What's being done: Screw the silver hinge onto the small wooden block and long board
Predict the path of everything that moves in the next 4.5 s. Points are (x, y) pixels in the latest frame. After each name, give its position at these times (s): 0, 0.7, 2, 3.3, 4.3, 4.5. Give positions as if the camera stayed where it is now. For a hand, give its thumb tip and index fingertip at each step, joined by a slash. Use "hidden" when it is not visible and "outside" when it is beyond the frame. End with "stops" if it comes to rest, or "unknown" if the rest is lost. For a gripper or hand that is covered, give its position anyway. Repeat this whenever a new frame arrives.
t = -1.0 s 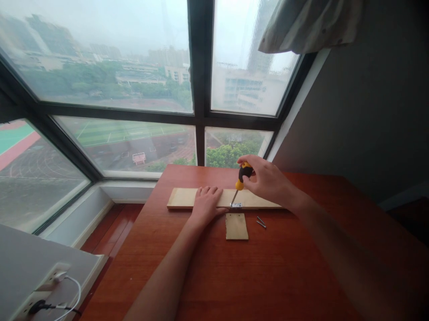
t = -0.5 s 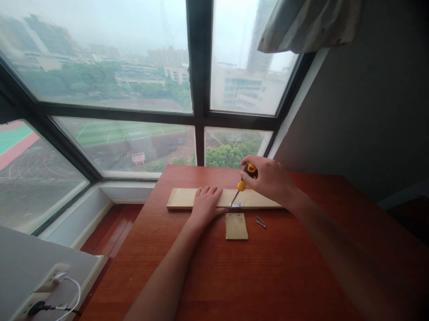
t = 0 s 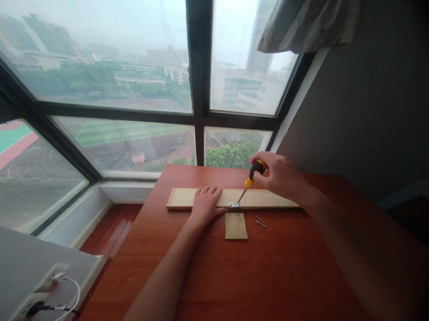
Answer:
yellow and black screwdriver: (249, 183) (253, 183) (255, 190) (253, 186) (251, 183) (249, 184)
right hand: (257, 172)/(253, 166) (263, 174)/(258, 168) (260, 183)/(262, 179) (249, 171)/(265, 173) (248, 167)/(256, 167) (254, 174)/(249, 168)

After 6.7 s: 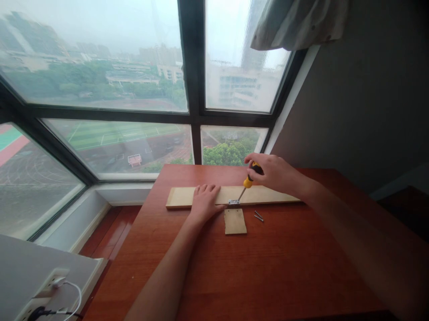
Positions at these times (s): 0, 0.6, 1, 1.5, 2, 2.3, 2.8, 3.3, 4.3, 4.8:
right hand: (249, 171)/(246, 166) (249, 177)/(241, 165) (249, 173)/(247, 170) (251, 171)/(256, 169) (251, 170)/(254, 168) (256, 174)/(251, 164) (254, 173)/(248, 167) (250, 173)/(243, 164) stops

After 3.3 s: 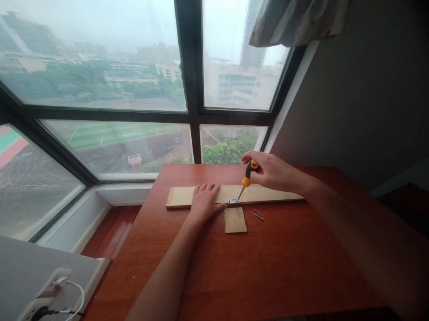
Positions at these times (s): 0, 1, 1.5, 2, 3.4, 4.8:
left hand: (226, 205)/(221, 188) (225, 205)/(221, 188) (226, 205)/(221, 188) (225, 205)/(221, 189) (228, 204)/(224, 188) (237, 199)/(240, 201)

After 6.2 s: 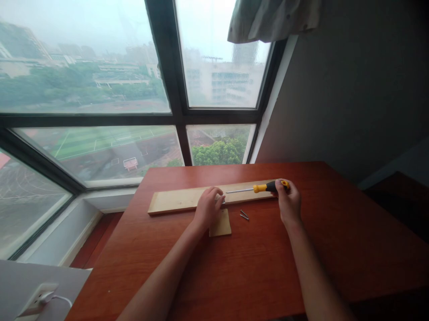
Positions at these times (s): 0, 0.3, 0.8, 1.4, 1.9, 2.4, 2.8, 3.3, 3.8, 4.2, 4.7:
yellow and black screwdriver: (259, 188) (270, 191) (274, 194) (273, 195) (269, 195) (261, 190) (247, 183) (234, 182) (220, 185) (216, 183) (215, 183)
silver screw: (221, 198) (226, 202) (234, 208) (244, 215) stops
left hand: (223, 196)/(223, 198) (231, 202)/(231, 202) (244, 212)/(243, 213) (216, 195)/(217, 194) (210, 201)/(212, 199) (216, 206)/(216, 202) (217, 207)/(216, 202) (217, 206)/(216, 202) (217, 206)/(216, 202) (215, 202)/(216, 202) (216, 202)/(216, 203)
right hand: (278, 181)/(277, 183) (291, 182)/(287, 185) (294, 183)/(289, 188) (291, 183)/(287, 187) (287, 183)/(285, 188) (279, 176)/(277, 179) (263, 167)/(264, 170) (244, 167)/(247, 167) (218, 174)/(225, 169) (208, 169)/(221, 166) (210, 170)/(214, 167)

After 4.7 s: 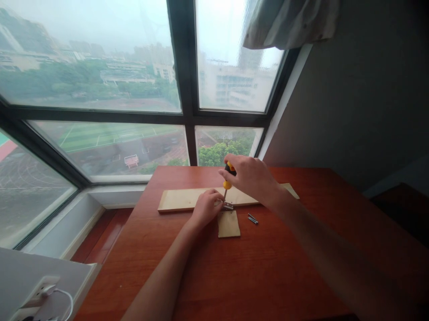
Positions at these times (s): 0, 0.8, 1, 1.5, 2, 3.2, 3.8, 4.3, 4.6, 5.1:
right hand: (224, 170)/(227, 167) (222, 170)/(228, 163) (226, 171)/(225, 164) (227, 172)/(224, 165) (227, 169)/(229, 166) (229, 169)/(229, 162) (223, 168)/(228, 160) (227, 168)/(226, 161) (231, 170)/(226, 161) (232, 167)/(232, 158)

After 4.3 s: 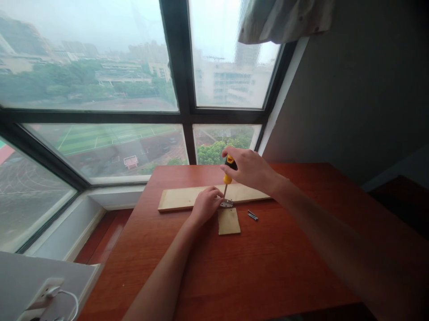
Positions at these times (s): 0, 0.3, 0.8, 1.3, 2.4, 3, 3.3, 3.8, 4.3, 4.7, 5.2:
yellow and black screwdriver: (228, 178) (229, 178) (231, 175) (236, 174) (242, 181) (242, 181) (244, 185) (237, 189) (251, 198) (256, 203) (259, 203)
right hand: (225, 166)/(224, 159) (229, 167)/(224, 158) (230, 165)/(230, 156) (238, 163)/(240, 155) (249, 171)/(251, 167) (250, 171)/(254, 168) (251, 175)/(255, 171) (242, 188)/(244, 180) (262, 189)/(266, 186) (270, 198)/(273, 196) (274, 198)/(278, 197)

